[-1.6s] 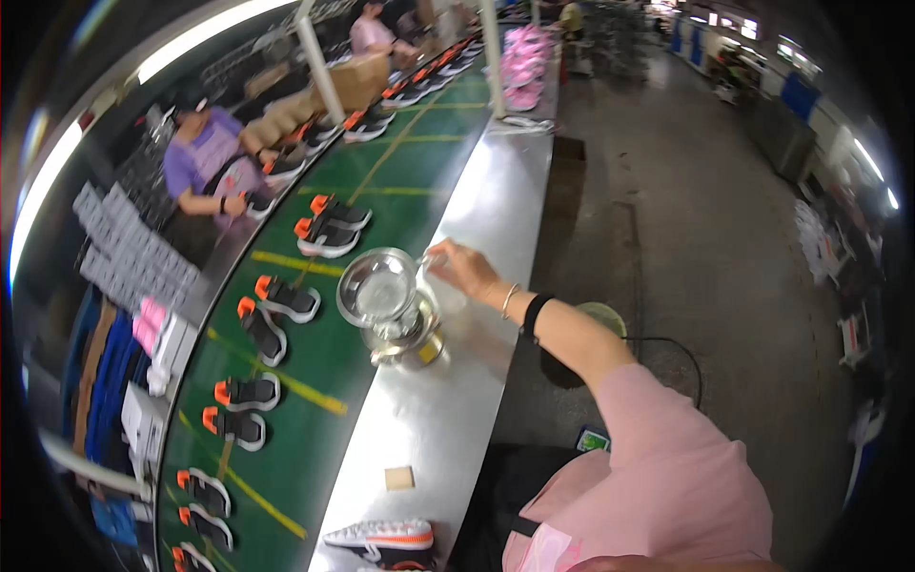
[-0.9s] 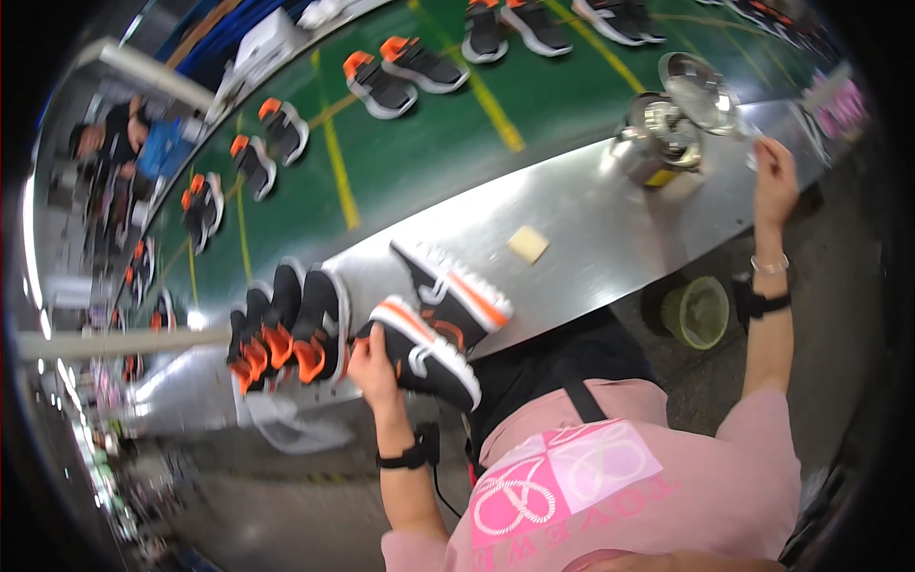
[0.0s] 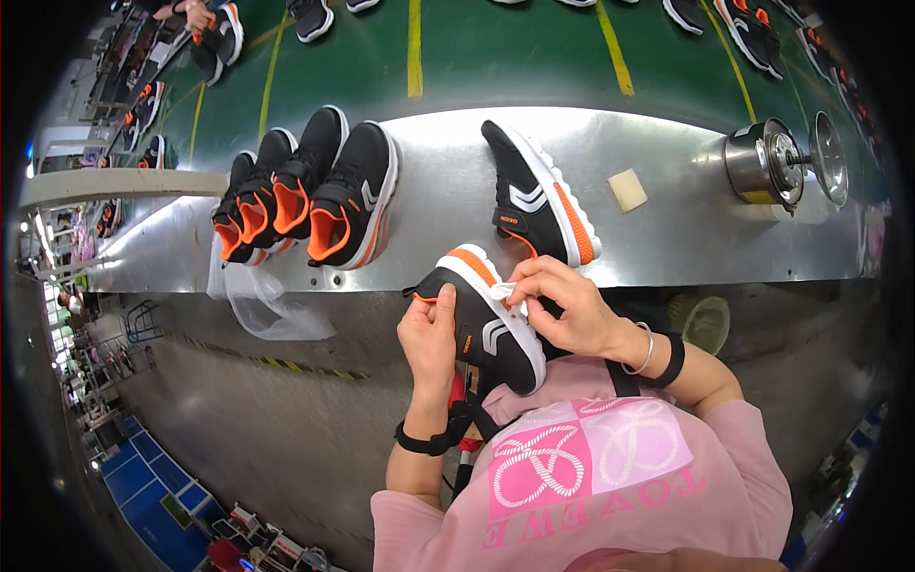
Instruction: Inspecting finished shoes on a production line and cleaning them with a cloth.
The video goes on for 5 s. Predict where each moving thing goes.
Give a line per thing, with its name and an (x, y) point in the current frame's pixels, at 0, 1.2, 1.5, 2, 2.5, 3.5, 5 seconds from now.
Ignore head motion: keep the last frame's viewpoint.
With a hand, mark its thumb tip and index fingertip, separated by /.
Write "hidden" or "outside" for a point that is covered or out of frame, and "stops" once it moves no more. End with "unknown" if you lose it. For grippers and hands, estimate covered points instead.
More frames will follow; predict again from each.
small white cloth: (506, 295) (472, 301) (472, 291) (483, 305) (491, 311) (524, 330) (698, 189)
left hand: (444, 285)/(453, 285) (455, 300)/(459, 298) (457, 301)/(460, 300) (455, 299)/(460, 300) (453, 296)/(461, 298) (447, 298)/(455, 291) (474, 309)/(471, 305)
right hand: (530, 305)/(517, 300) (495, 316)/(488, 304) (493, 310)/(486, 299) (502, 317)/(494, 308) (504, 318)/(500, 309) (536, 337)/(534, 330) (556, 249)/(556, 194)

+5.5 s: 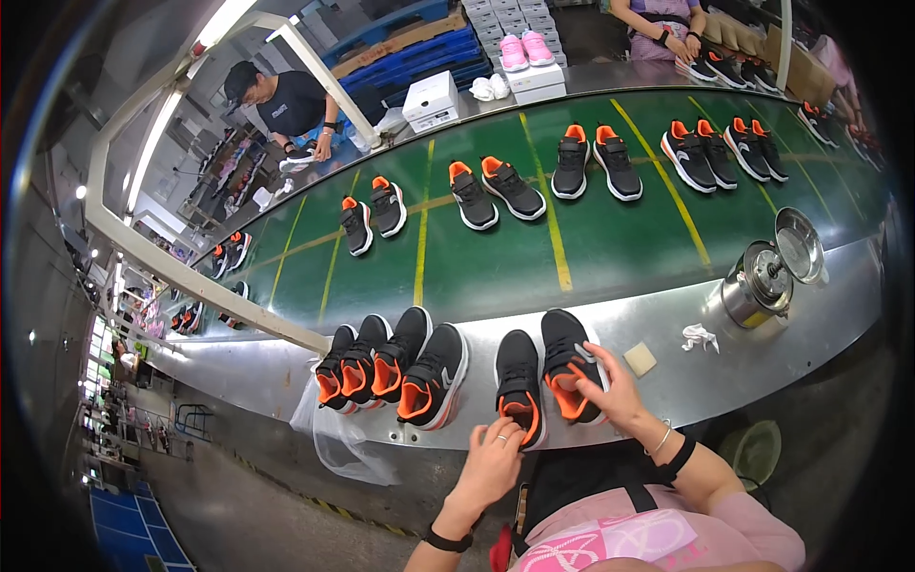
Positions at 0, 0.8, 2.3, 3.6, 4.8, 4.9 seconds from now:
black and orange sneaker: (519, 386) (490, 370) (379, 274) stops
black and orange sneaker: (573, 365) (535, 358) (412, 252) stops
black and orange sneaker: (513, 189) (513, 189) (503, 202) (553, 383) (558, 390) (559, 390)
black and orange sneaker: (473, 196) (473, 196) (472, 219) (592, 363) (618, 379) (619, 378)
left hand: (517, 455)/(524, 432) (522, 403)/(509, 383) (502, 194)/(471, 181) (532, 403)/(543, 400) (551, 414)/(555, 395) (552, 415)/(556, 395)
right hand: (576, 391)/(582, 350) (600, 392)/(594, 390) (604, 417)/(596, 408) (629, 381)/(624, 372) (633, 387)/(614, 381) (633, 387)/(614, 380)

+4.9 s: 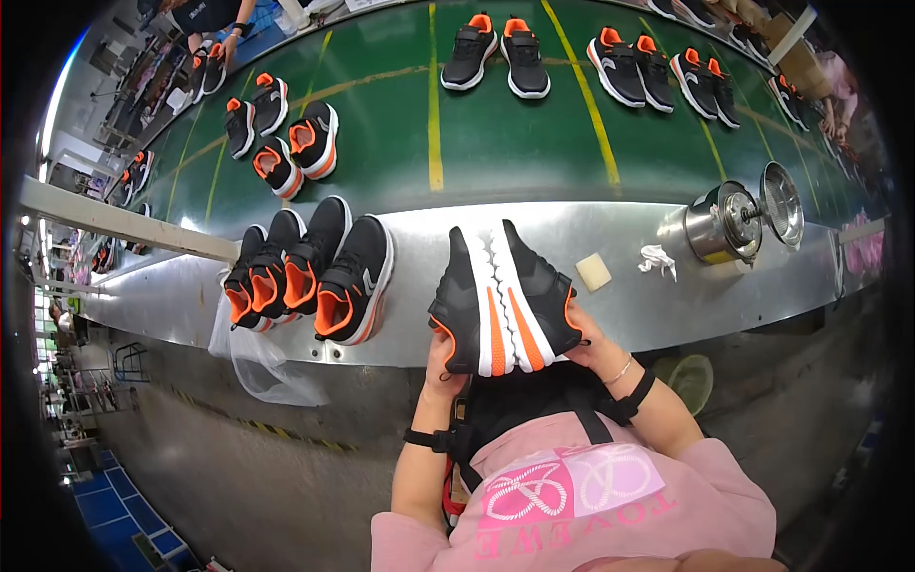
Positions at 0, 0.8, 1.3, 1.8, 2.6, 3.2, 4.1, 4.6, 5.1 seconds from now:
black and orange sneaker: (465, 302) (467, 303) (471, 309) (452, 305) (464, 281) (468, 289) (466, 288) (454, 287) (418, 279)
black and orange sneaker: (538, 295) (541, 295) (547, 295) (551, 292) (527, 273) stops
left hand: (458, 330)/(463, 307) (463, 340)/(470, 312) (449, 346)/(463, 327) (435, 343)/(416, 304) (473, 328)/(444, 283) (428, 306)/(429, 293) (419, 315)/(423, 304) (403, 312)/(417, 302) (434, 326)/(432, 314)
right hand: (553, 306)/(532, 296) (554, 312)/(537, 298) (566, 311)/(543, 308) (575, 320)/(576, 279) (545, 314)/(541, 285) (560, 290)/(554, 278) (571, 288)/(569, 268) stops

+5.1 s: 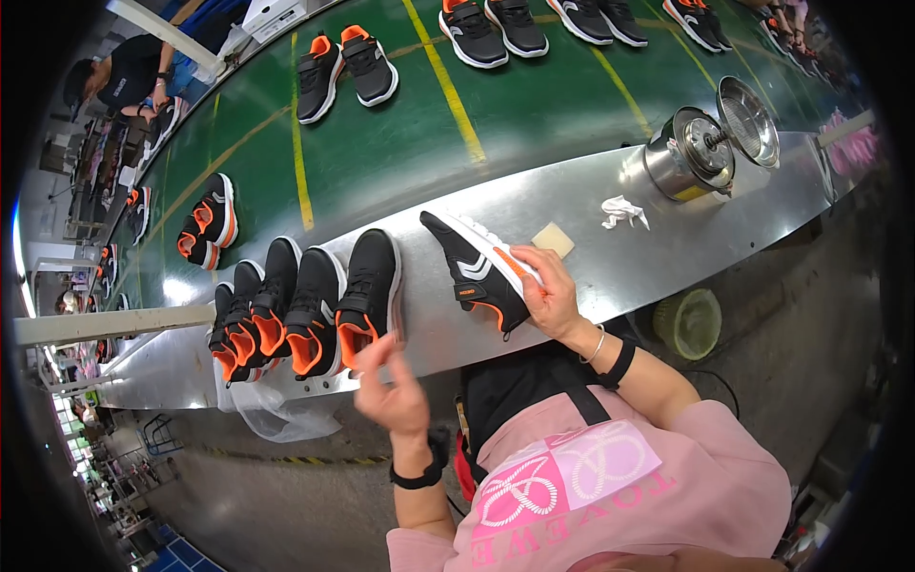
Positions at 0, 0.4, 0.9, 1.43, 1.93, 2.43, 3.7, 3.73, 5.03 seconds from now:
beige cleaning block: (553, 240) (553, 240) (549, 240) (496, 281) (485, 289) hidden (496, 283) (491, 281) (541, 268)
black and orange sneaker: (482, 270) (475, 275) (453, 309) (451, 302) (447, 297) (455, 297) (457, 295) (453, 294) (441, 285)
left hand: (391, 350)/(386, 339) (517, 319)/(502, 306) (496, 351)/(481, 353) (506, 347)/(487, 347) (509, 344)/(488, 352) (514, 342)/(491, 344) (521, 342)/(496, 342) (520, 341)/(495, 344) (470, 352)/(454, 337)
right hand: (523, 274)/(518, 252) (526, 276)/(518, 257) (549, 247)/(557, 218) (495, 283)/(495, 270) (489, 302)/(488, 292) (499, 291)/(493, 281) (475, 292)/(477, 279) (472, 291)/(474, 278) (529, 273)/(536, 261)

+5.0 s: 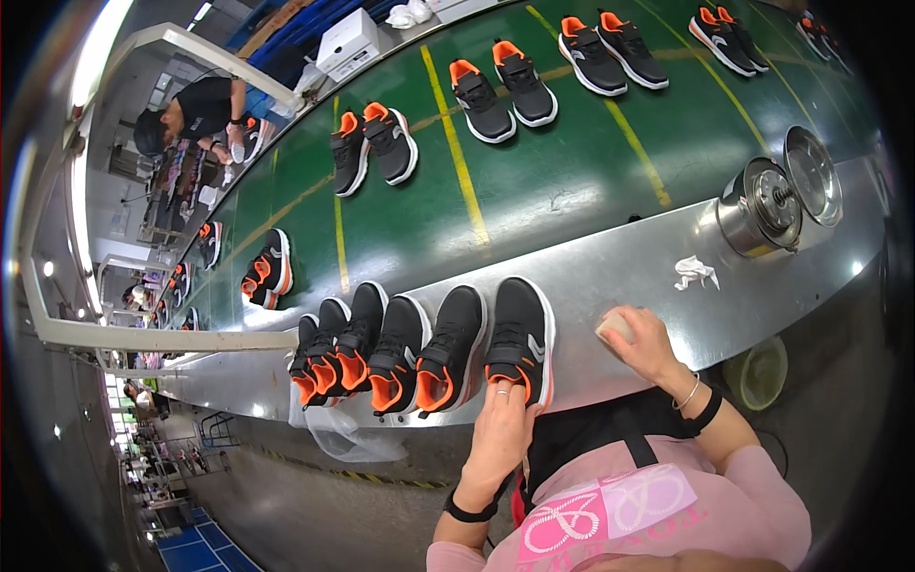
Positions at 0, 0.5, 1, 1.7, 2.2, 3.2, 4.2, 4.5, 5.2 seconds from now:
beige cleaning block: (615, 327) (603, 333) (601, 336) (605, 333) (606, 337) (596, 336) (634, 317) (645, 312) (645, 312)
black and orange sneaker: (452, 349) (453, 344) (457, 322) (390, 191) (397, 183) (364, 207) stops
black and orange sneaker: (519, 340) (527, 350) (529, 346) (446, 190) (451, 178) hidden (415, 220) stops
black and orange sneaker: (525, 83) (525, 83) (525, 83) (525, 83) (525, 83) (549, 92) (558, 334) (519, 313) (534, 344)
black and orange sneaker: (482, 102) (482, 102) (482, 102) (482, 102) (482, 102) (484, 138) (585, 327) (593, 328) (599, 325)
left hand: (540, 406)/(526, 391) (492, 393)/(442, 351) (494, 383)/(485, 327) (415, 220)/(404, 189) (441, 159)/(425, 128) (487, 127)/(457, 105) (489, 382)/(491, 354) (504, 364)/(482, 344) (510, 364)/(520, 341)
right hand: (603, 333)/(611, 320) (593, 339)/(600, 327) (593, 339)/(600, 326) (595, 340)/(602, 333) (596, 344)/(602, 336) (590, 349)/(589, 344) (610, 324)/(614, 302) (566, 343)/(578, 296) (624, 328)/(598, 318)

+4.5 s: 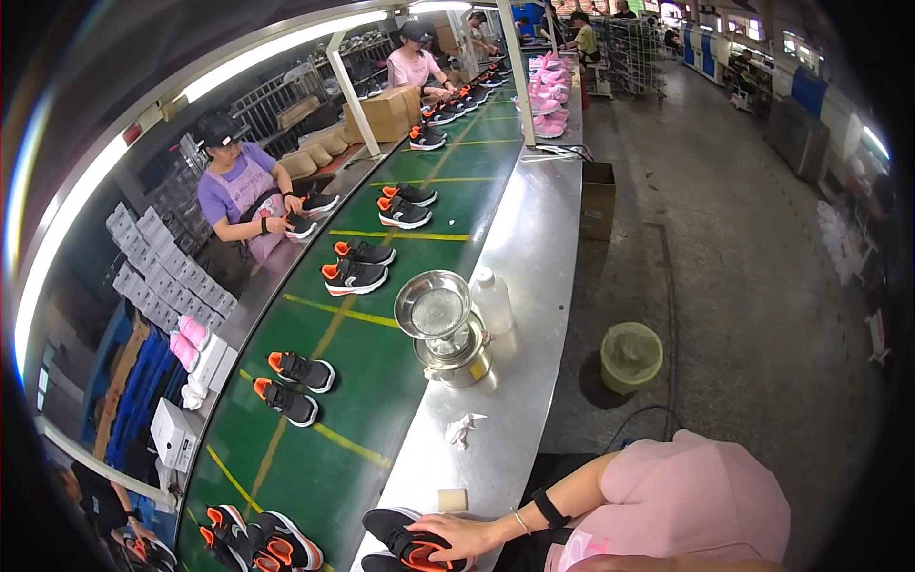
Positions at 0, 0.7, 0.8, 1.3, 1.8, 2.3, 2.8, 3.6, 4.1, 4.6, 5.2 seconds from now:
black and orange sneaker: (386, 565) (419, 571) (422, 571) (423, 568) (421, 567) (429, 570) outside outside outside outside outside
black and orange sneaker: (415, 539) (434, 529) (433, 528) (438, 521) (437, 521) (446, 514) (438, 512) (435, 519) (430, 519) (432, 527) (488, 555)
left hand: outside outside outside outside/(431, 569) outside/(431, 568) outside/(440, 570) outside outside outside outside (419, 554)/(439, 546)
right hand: (430, 555)/(408, 526) (453, 513)/(439, 522) (452, 517)/(439, 527) (448, 513)/(435, 519) (451, 512)/(437, 517) (463, 509)/(450, 519) (472, 510)/(439, 492) (481, 511)/(447, 510) (476, 524)/(446, 517) (480, 530)/(450, 524) (467, 479)/(449, 471)

